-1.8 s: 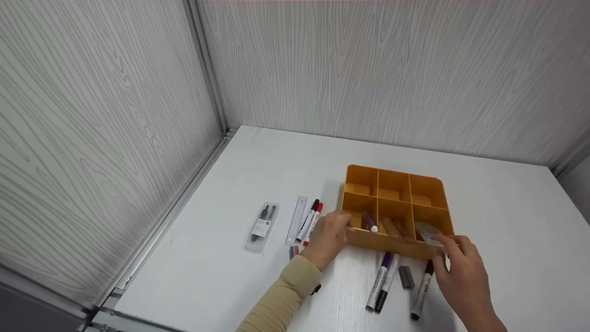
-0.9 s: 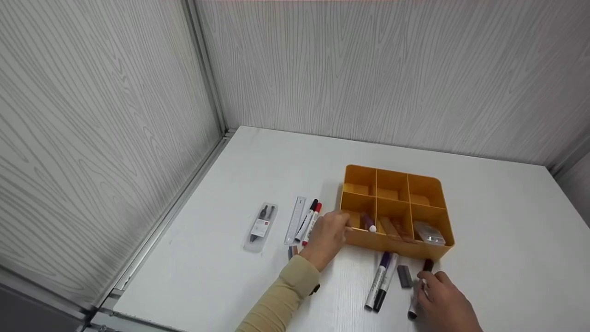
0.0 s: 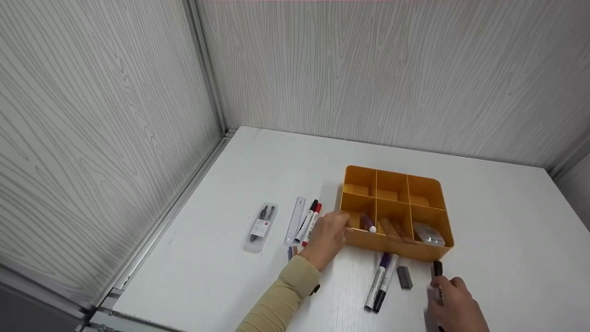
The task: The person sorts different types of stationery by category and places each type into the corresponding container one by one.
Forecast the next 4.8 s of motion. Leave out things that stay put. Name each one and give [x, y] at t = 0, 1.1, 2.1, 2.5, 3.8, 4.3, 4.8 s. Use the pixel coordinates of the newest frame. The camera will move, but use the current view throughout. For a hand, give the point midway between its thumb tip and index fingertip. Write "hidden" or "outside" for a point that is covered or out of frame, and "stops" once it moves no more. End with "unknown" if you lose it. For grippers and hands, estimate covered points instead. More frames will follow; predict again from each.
white marker with black cap: [440, 292] [458, 246] [393, 214] [378, 214] hidden [361, 220] [362, 221]
right hand: [426, 291] [449, 247] [388, 225] [375, 219] [354, 221] [357, 221] [366, 221]

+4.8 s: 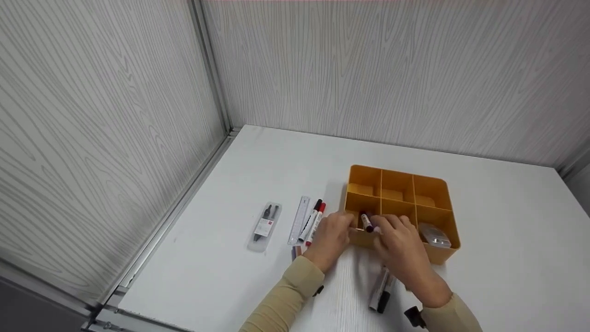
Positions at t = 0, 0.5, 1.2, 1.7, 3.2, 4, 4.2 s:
small gray eraser: [409, 279] [409, 279] [409, 279] [408, 279] [442, 204] [425, 195] hidden
right hand: [371, 222] [410, 225] [411, 269] [402, 277] [434, 206] [420, 194] unknown

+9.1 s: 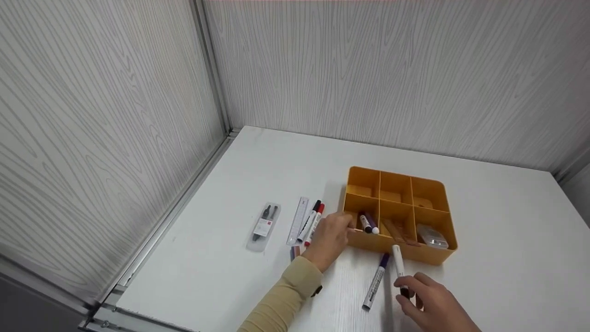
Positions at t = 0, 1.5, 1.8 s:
white marker with black cap: [401, 272] [362, 225] hidden
right hand: [390, 290] [354, 226] unknown

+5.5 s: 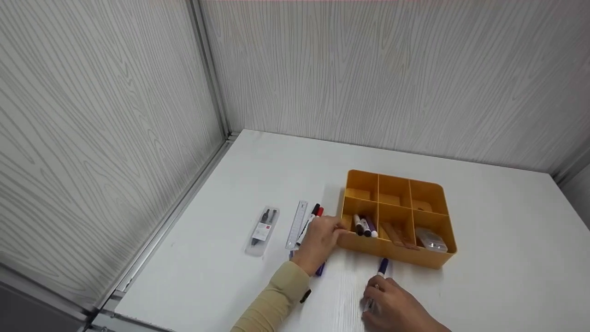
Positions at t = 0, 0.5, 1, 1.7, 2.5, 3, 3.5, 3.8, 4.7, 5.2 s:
white marker with purple cap: [376, 284] [376, 282] [371, 275] [357, 238] [346, 228] [348, 226] [349, 223] stops
right hand: [358, 305] [360, 304] [360, 299] [349, 249] [340, 229] [338, 229] [338, 228] [347, 230] [451, 242] [443, 247]

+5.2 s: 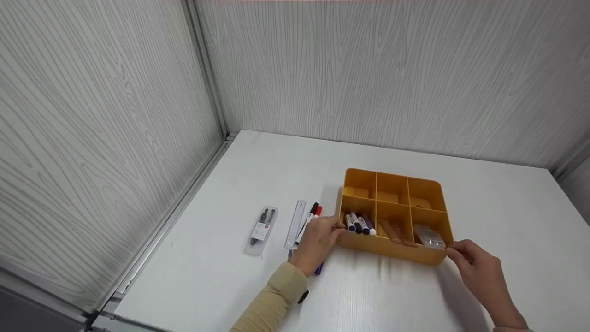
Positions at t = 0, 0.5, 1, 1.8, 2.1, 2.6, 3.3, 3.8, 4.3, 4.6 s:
white marker with purple cap: [320, 267] [320, 267] [328, 249] [326, 236] [332, 213] [345, 214] [346, 214] [345, 217] stops
left hand: [342, 225] [328, 220] [322, 247] [320, 236] [322, 220] [338, 216] [345, 216] [343, 217] [345, 210] [336, 199]

